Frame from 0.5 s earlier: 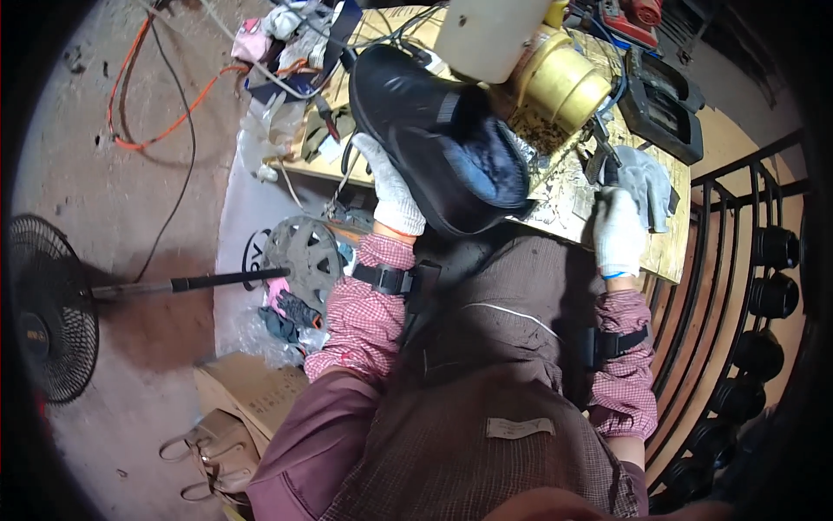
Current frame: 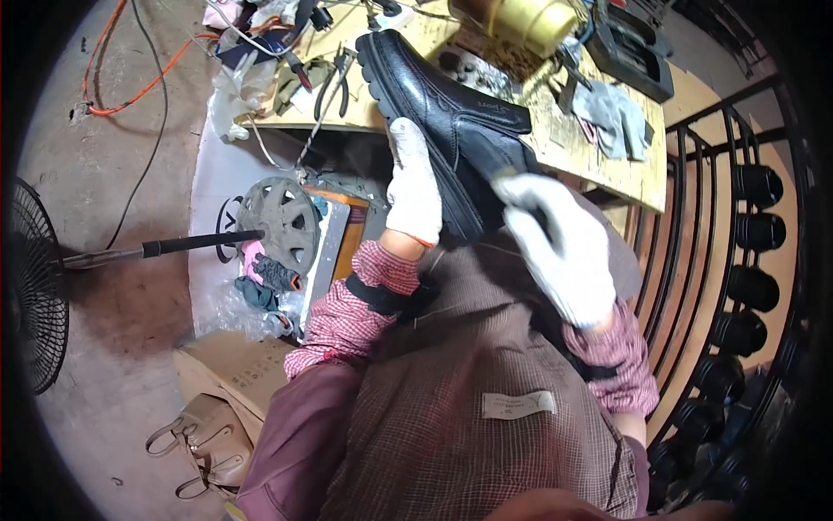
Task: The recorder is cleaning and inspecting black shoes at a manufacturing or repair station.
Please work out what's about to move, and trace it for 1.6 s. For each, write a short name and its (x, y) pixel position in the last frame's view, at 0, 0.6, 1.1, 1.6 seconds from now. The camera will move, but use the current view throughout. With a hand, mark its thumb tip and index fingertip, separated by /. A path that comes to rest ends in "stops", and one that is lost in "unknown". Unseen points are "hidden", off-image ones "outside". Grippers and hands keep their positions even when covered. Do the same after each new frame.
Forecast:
black leather ankle shoe: (445, 133) (433, 144) (364, 73) (549, 198)
small black-handled hand tool: (523, 193) (582, 93) (597, 105) hidden
left hand: (392, 120)/(421, 114) (378, 137)/(405, 131) (285, 106)/(335, 66) (443, 143)/(510, 142)
right hand: (530, 207)/(528, 182) (589, 131)/(587, 112) (596, 189)/(600, 150) (543, 390)/(571, 347)

